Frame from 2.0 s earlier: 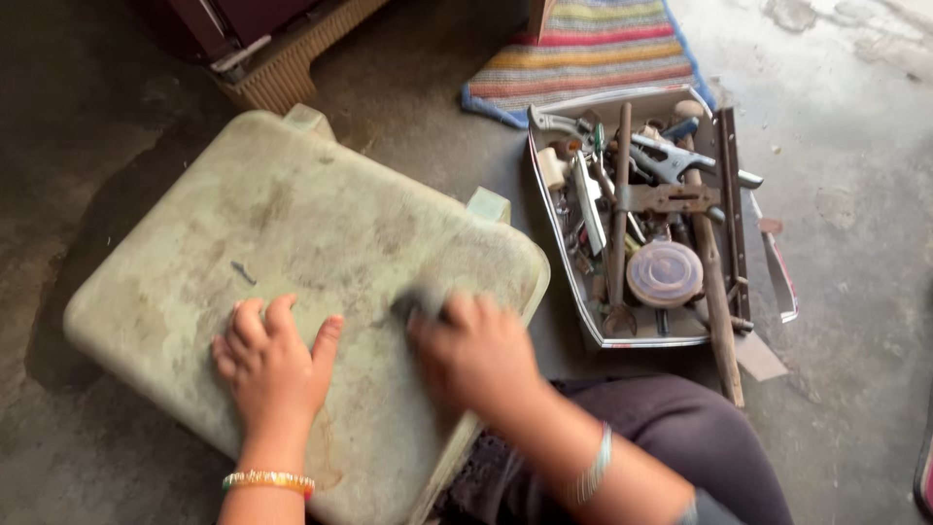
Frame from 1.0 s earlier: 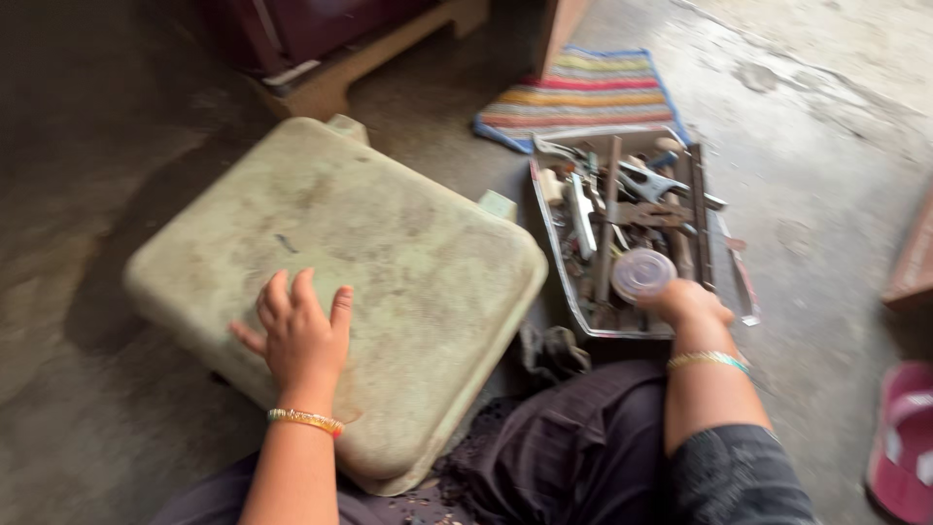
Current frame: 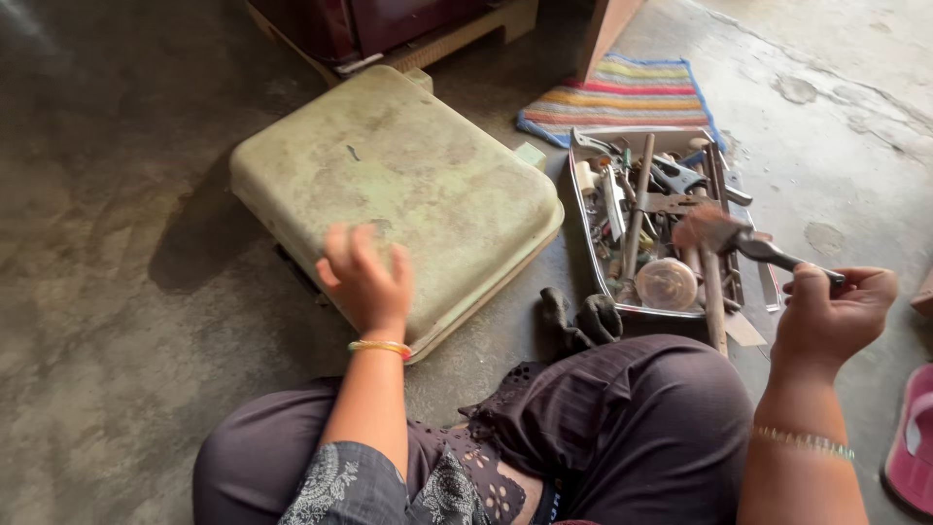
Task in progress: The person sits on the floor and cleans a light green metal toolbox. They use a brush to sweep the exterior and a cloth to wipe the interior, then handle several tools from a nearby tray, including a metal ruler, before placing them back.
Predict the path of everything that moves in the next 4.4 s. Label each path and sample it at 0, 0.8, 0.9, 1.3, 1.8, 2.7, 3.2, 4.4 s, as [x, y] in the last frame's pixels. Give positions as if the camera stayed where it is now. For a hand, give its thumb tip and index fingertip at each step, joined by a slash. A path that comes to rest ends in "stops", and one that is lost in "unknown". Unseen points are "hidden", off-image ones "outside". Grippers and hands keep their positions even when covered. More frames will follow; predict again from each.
light green metal toolbox: [397, 201] [428, 199] [428, 199] [428, 199] [428, 199] [419, 199] [425, 193] [429, 186]
paintbrush with black handle: [744, 241] [566, 270] [519, 299] [606, 241] [559, 269] [615, 262] [528, 300] [573, 264]
left hand: [407, 246]/[368, 221] [445, 283]/[398, 244] [434, 277]/[386, 247] [443, 285]/[392, 248] [428, 280]/[392, 243] [370, 315]/[382, 335] [349, 319]/[395, 310] [326, 329]/[384, 311]
right hand: [805, 278]/[827, 283] [565, 273]/[569, 271] [521, 312]/[520, 289] [587, 228]/[580, 227] [550, 265]/[547, 265] [598, 249]/[593, 252] [528, 287]/[528, 279] [561, 252]/[570, 248]

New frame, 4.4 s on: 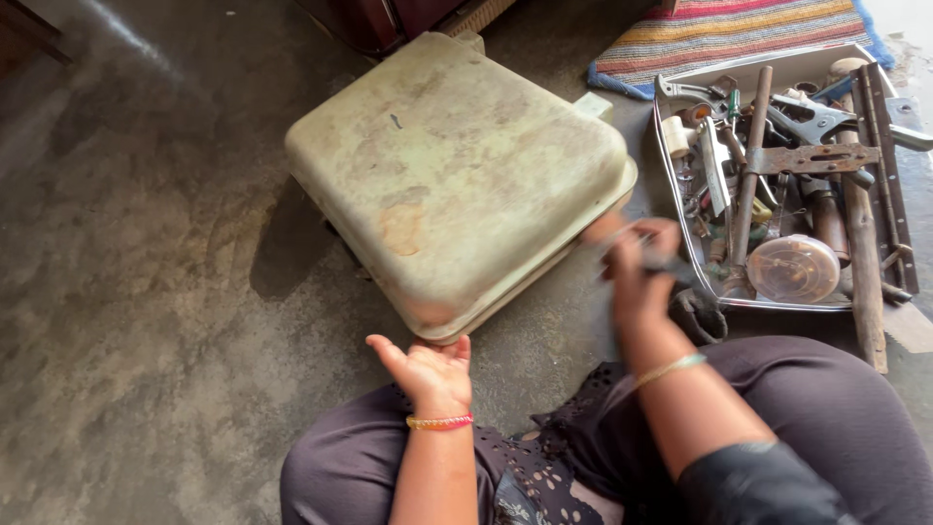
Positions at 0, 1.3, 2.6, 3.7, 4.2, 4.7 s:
light green metal toolbox: [461, 178] [434, 181] [455, 182] [443, 181] [440, 176] [434, 176]
paintbrush with black handle: [641, 251] [657, 250] [658, 230] [613, 246] [591, 245] [593, 235]
left hand: [370, 343]/[432, 315] [554, 244]/[536, 197] [569, 250]/[547, 198] [534, 292]/[526, 254] [524, 263]/[492, 221] [522, 258]/[504, 221]
right hand: [624, 237]/[637, 230] [637, 234]/[653, 223] [632, 222]/[634, 212] [589, 240]/[593, 228] [576, 236]/[578, 225] [572, 224]/[581, 207]

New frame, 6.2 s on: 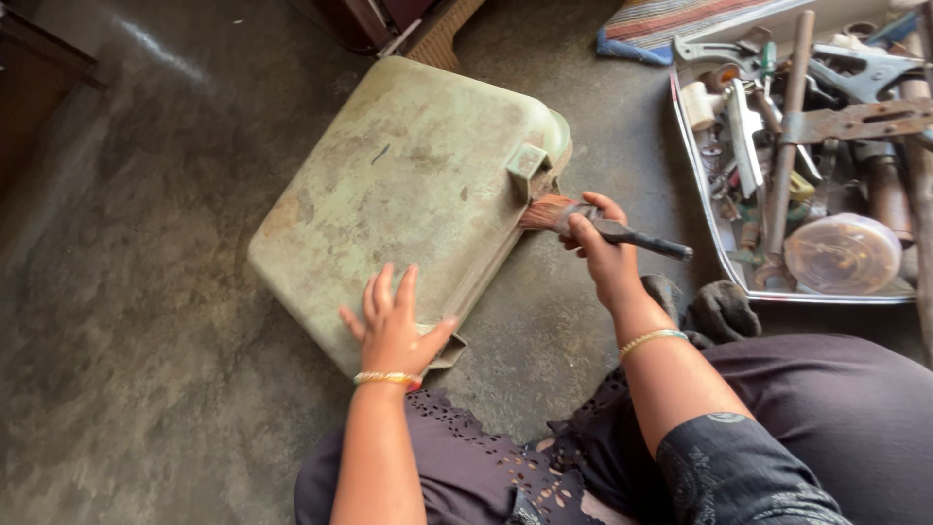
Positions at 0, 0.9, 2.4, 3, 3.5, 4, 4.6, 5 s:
light green metal toolbox: [408, 211] [398, 212] [395, 210] [388, 216] [393, 206] [393, 213] [386, 219] [394, 216]
paintbrush with black handle: [598, 226] [618, 224] [610, 185] [610, 199] [616, 176] [613, 179] [639, 150] [563, 263]
left hand: [449, 323]/[410, 267] [470, 286]/[440, 240] [476, 292]/[436, 243] [476, 294]/[435, 245] [476, 295]/[437, 246] [476, 295]/[436, 246] [478, 290]/[437, 244] [470, 283]/[439, 242]
right hand: [574, 221]/[583, 199] [593, 217]/[601, 199] [588, 177]/[608, 153] [595, 190]/[605, 174] [600, 164]/[616, 145] [599, 169]/[609, 152] [610, 144]/[609, 131] [544, 259]/[545, 247]

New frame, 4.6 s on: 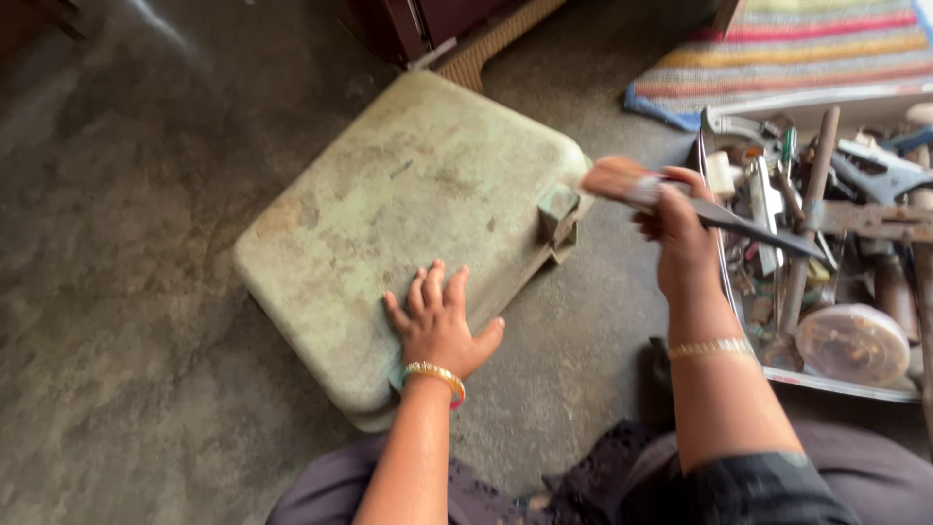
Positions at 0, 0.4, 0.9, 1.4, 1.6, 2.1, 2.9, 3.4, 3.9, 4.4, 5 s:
light green metal toolbox: [411, 236] [420, 234] [412, 239] [415, 232] [416, 238] [419, 231] [435, 261] [490, 245] [497, 244] [500, 237] [528, 255]
paintbrush with black handle: [685, 204] [589, 306] [617, 289] [636, 286] [625, 281] [605, 278] [735, 244] [696, 196] [834, 139] [873, 259] [856, 281]
left hand: [498, 323]/[461, 270] [492, 315]/[464, 267] [489, 313]/[463, 268] [491, 315]/[465, 271] [492, 317]/[465, 272] [494, 321]/[467, 274] [536, 433]/[492, 350] [416, 324]/[375, 322] [401, 304]/[382, 321] [419, 303]/[390, 322] [422, 219]/[381, 193]
right hand: [657, 193]/[655, 180] [572, 300]/[572, 287] [592, 280]/[600, 268] [624, 271]/[637, 257] [599, 269]/[621, 252] [599, 271]/[619, 254] [697, 249]/[718, 216] [603, 211]/[619, 170] [759, 161]/[787, 127] [894, 283]/[912, 233] [591, 357]/[685, 337]

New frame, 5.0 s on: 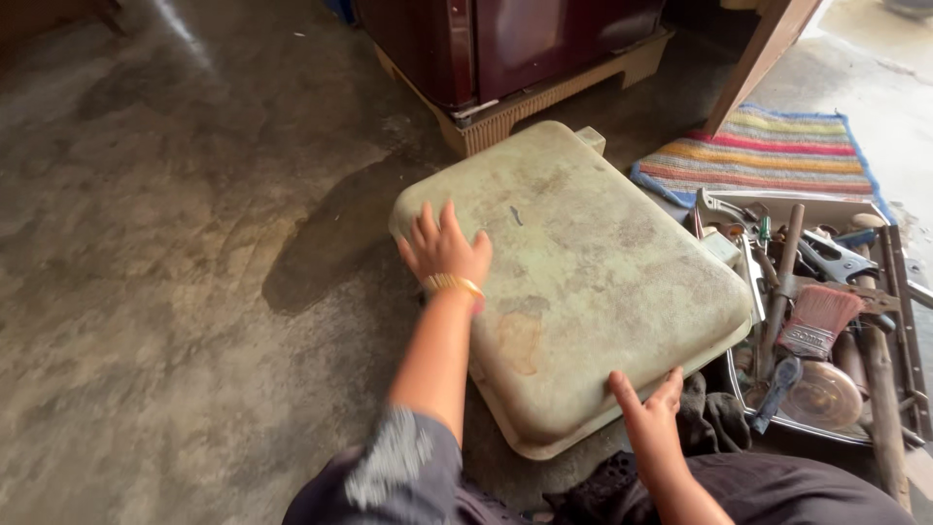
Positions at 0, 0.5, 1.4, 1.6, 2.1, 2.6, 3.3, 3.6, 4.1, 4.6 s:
light green metal toolbox: [569, 284] [533, 277] [504, 289] [506, 273] [507, 267] [496, 267] [528, 290] [542, 318] [520, 272] [509, 259]
dark gray cloth: [711, 419] [711, 419] [507, 286] [467, 312] [499, 195] [584, 141] [704, 293] [754, 248] [661, 296] [588, 334]
left hand: [480, 238]/[447, 208] [404, 198]/[380, 185] [397, 297]/[373, 304] [393, 281]/[366, 290] [424, 266]/[370, 276] [447, 273]/[371, 268] [403, 303]/[387, 340] [346, 298]/[317, 294] [278, 106]/[279, 131] [276, 86]/[287, 80]
right hand: [613, 376]/[678, 373] [619, 357]/[676, 330] [524, 296]/[498, 273] [426, 338]/[415, 295] [506, 219]/[510, 206] [580, 139]/[595, 141] [694, 303]/[718, 297] [779, 248]/[787, 252] [799, 77]/[787, 83] [595, 365]/[600, 341]

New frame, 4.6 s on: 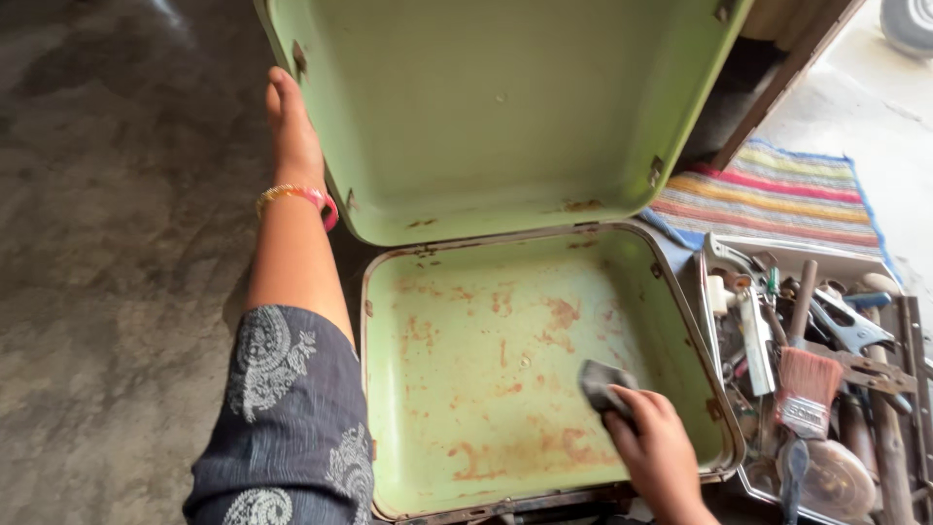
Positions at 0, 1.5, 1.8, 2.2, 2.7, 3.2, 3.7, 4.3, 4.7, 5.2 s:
light green metal toolbox: [525, 292] [535, 295] [527, 307] [534, 299] [528, 308] [532, 328] [520, 337] [530, 330] [532, 336] [520, 335]
dark gray cloth: [606, 388] [458, 280] [597, 258] [614, 257] [582, 260] [553, 270] [458, 294] [464, 376] [541, 378] [410, 349]
left hand: [283, 81]/[295, 72] [414, 320]/[380, 279] [404, 317]/[375, 280] [398, 309]/[371, 276] [363, 294]/[360, 268] [369, 291]/[368, 271] [374, 275]/[382, 260] [377, 281]/[364, 271] [361, 402]/[379, 410] [359, 377]/[386, 389]
right hand: [613, 424]/[619, 397] [459, 312]/[468, 287] [609, 274]/[605, 265] [618, 273]/[612, 259] [585, 282]/[585, 261] [569, 287]/[554, 277] [487, 306]/[464, 294] [495, 379]/[473, 378] [551, 428]/[539, 388] [445, 388]/[407, 363]

